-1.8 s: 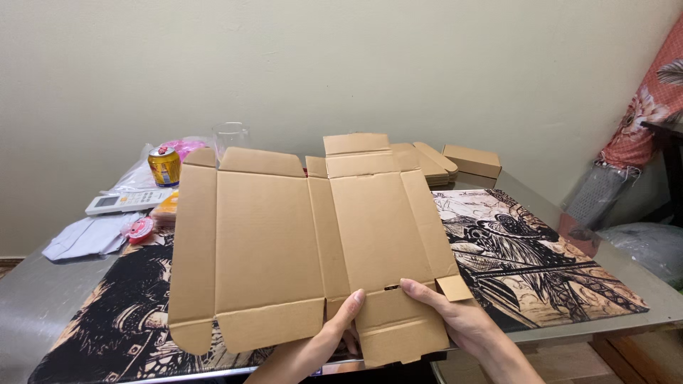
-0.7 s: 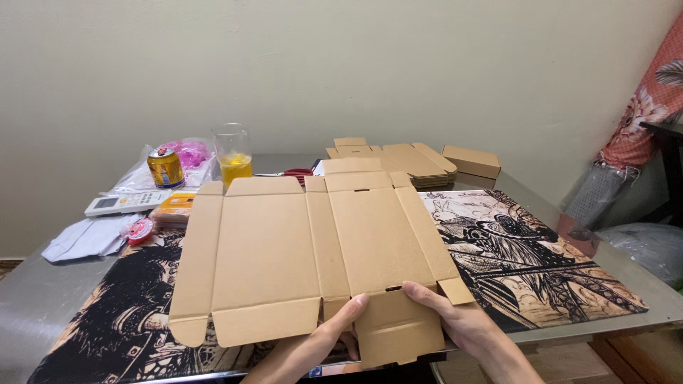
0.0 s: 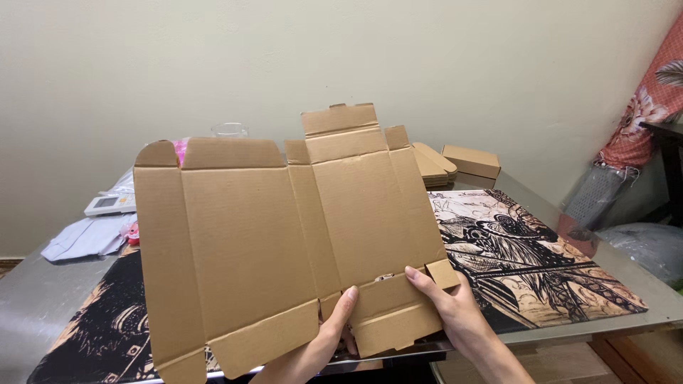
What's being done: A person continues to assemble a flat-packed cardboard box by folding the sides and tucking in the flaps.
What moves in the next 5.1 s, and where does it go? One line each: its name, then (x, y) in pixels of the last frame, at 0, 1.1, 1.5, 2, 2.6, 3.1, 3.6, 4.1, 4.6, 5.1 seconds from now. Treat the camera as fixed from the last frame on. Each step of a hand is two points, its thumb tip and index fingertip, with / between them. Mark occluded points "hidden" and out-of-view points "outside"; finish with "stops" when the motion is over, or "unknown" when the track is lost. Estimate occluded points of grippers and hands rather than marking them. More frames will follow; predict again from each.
flat brown cardboard box blank: (307, 229) (305, 237) (306, 233) (305, 234) (305, 231) (373, 203) (400, 200) (399, 195) (388, 186) (381, 208)
left hand: (356, 293)/(347, 362) (358, 297)/(365, 330) (356, 300)/(351, 364) (362, 296)/(361, 290) (361, 296)/(356, 305) (321, 267)/(333, 262) (335, 271)/(342, 279) (345, 285)/(345, 283) (336, 275)/(333, 275) (357, 302)/(350, 293)
right hand: (410, 277)/(407, 271) (409, 279)/(406, 271) (408, 280)/(404, 275) (409, 279)/(405, 273) (412, 276)/(409, 268) (473, 248)/(476, 227) (510, 231)/(515, 215) (509, 230)/(510, 225) (509, 232)/(505, 227) (451, 255)/(458, 246)

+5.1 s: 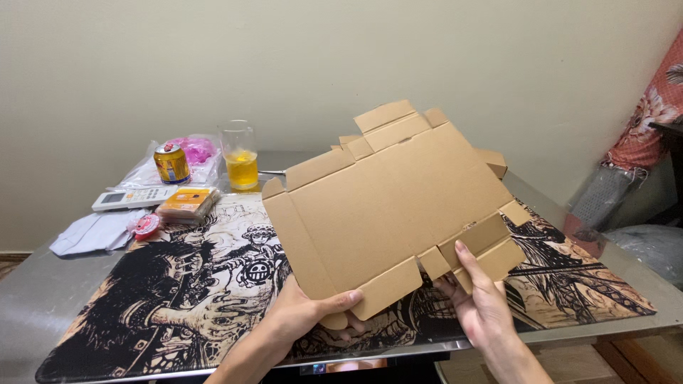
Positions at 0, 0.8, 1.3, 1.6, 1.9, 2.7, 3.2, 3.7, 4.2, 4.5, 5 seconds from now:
flat brown cardboard box blank: (388, 206) (391, 196) (395, 214) (394, 209) (394, 210) (395, 206) (405, 188) (408, 185) (371, 179) (366, 182) (357, 170)
left hand: (364, 300)/(357, 291) (369, 298)/(353, 272) (372, 306)/(350, 271) (370, 306)/(355, 275) (371, 307)/(355, 273) (371, 307)/(358, 276) (378, 317)/(373, 321) (383, 325)/(375, 333) (355, 281)/(352, 309) (335, 259)/(335, 261) (338, 257)/(347, 257)
right hand: (459, 254)/(465, 245) (434, 266)/(427, 263) (433, 265)/(433, 267) (433, 261)/(428, 266) (432, 261)/(432, 267) (423, 271)/(428, 269) (429, 269)/(425, 269) (413, 277)/(413, 286) (403, 302)/(396, 301) (401, 298)/(396, 302) (419, 273)/(413, 281)

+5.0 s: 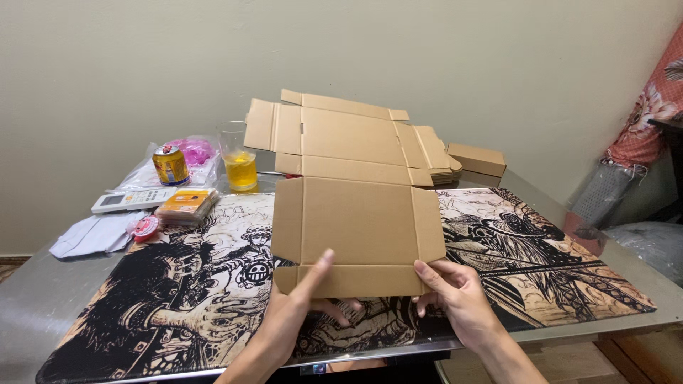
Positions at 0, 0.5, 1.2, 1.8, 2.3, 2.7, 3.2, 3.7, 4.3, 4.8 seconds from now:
flat brown cardboard box blank: (354, 171) (365, 167) (365, 176) (369, 177) (361, 192) (342, 211) (338, 222) (330, 214) (352, 202) (403, 197)
left hand: (335, 258)/(345, 258) (336, 262)/(354, 285) (337, 267)/(345, 272) (321, 260)/(333, 254) (341, 279)/(343, 283) (323, 261)/(327, 269) (300, 249)/(314, 252) (300, 248)/(303, 251) (351, 279)/(308, 232) (349, 299)/(348, 255)
right hand: (418, 273)/(412, 281) (435, 265)/(441, 276) (440, 259)/(443, 261) (426, 270)/(427, 269) (427, 270)/(426, 271) (426, 272)/(427, 266) (423, 287)/(419, 274) (406, 296)/(407, 287) (449, 261)/(441, 256) (509, 246)/(498, 241)

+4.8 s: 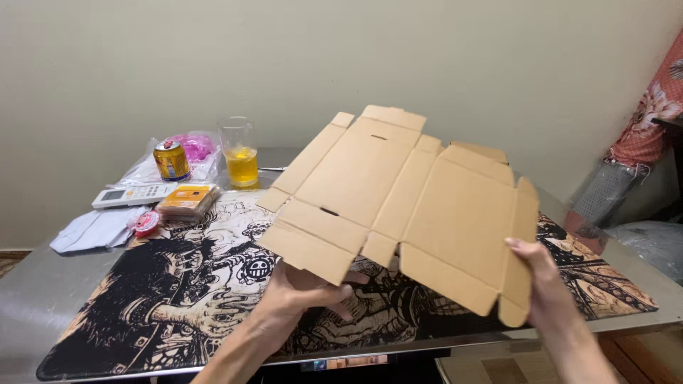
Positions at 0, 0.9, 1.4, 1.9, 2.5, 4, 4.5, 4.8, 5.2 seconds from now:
flat brown cardboard box blank: (406, 194) (415, 212) (409, 203) (404, 197) (396, 205) (401, 215) (406, 219) (406, 213) (383, 197)
left hand: (352, 296)/(350, 252) (322, 258)/(320, 251) (316, 254)/(320, 255) (316, 252)/(318, 254) (346, 278)/(335, 254) (361, 298)/(344, 264) (367, 303)/(352, 266) (365, 301)/(354, 264) (368, 297)/(357, 278)
right hand: (513, 244)/(500, 239) (517, 245)/(507, 246) (521, 240)/(514, 249) (508, 238)/(502, 247) (499, 237)/(501, 243) (441, 261)/(440, 270) (431, 274)/(425, 272) (430, 275)/(424, 276) (415, 285)/(414, 294)

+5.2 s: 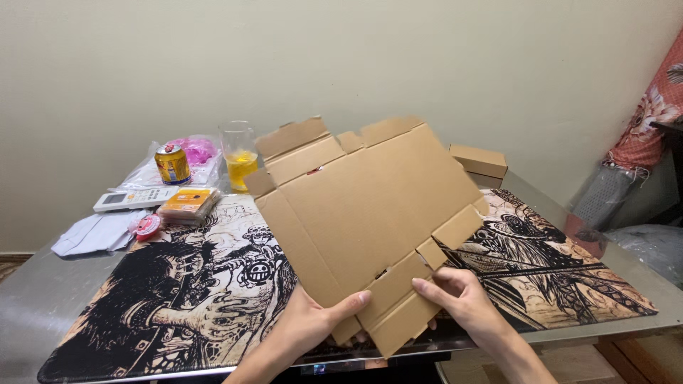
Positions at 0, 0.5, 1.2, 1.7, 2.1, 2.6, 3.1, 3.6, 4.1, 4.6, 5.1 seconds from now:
flat brown cardboard box blank: (383, 201) (390, 201) (394, 205) (395, 207) (398, 207) (408, 212) (404, 218) (409, 218) (409, 214) (351, 172) (354, 178)
left hand: (369, 299)/(357, 281) (383, 329)/(382, 302) (385, 334)/(385, 303) (385, 332)/(382, 300) (384, 333)/(381, 301) (387, 338)/(385, 298) (369, 314)/(358, 286) (359, 304)/(348, 284) (355, 298)/(354, 285) (343, 276)/(354, 281) (349, 277)/(362, 292)
right hand: (415, 288)/(415, 297) (432, 271)/(425, 265) (440, 267)/(428, 261) (431, 271)/(427, 266) (430, 272)/(426, 262) (432, 279)/(429, 264) (434, 284)/(430, 273) (444, 277)/(439, 261) (449, 279)/(441, 264) (449, 275)/(423, 274) (436, 268)/(425, 257)

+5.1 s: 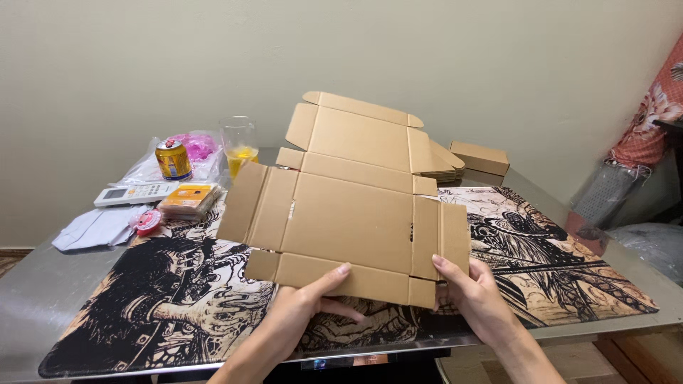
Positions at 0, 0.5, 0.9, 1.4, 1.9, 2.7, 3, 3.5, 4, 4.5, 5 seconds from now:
flat brown cardboard box blank: (355, 174) (368, 177) (364, 164) (358, 161) (368, 165) (372, 177) (372, 177) (384, 173) (375, 180) (371, 184) (368, 192)
left hand: (351, 273)/(364, 289) (338, 260)/(347, 270) (336, 258)/(355, 258) (342, 263)/(348, 280) (352, 270)/(361, 256) (357, 280)/(369, 273) (352, 274)/(371, 267) (300, 253)/(362, 260) (338, 264)/(361, 274) (349, 269)/(357, 273) (347, 268)/(357, 279)
right hand: (437, 265)/(426, 254) (460, 251)/(458, 241) (468, 246)/(440, 242) (469, 241)/(449, 238) (460, 253)/(433, 238) (454, 250)/(438, 248) (453, 251)/(442, 254) (461, 250)/(451, 248) (456, 250)/(443, 249) (451, 252)/(439, 250) (450, 253)/(456, 255)

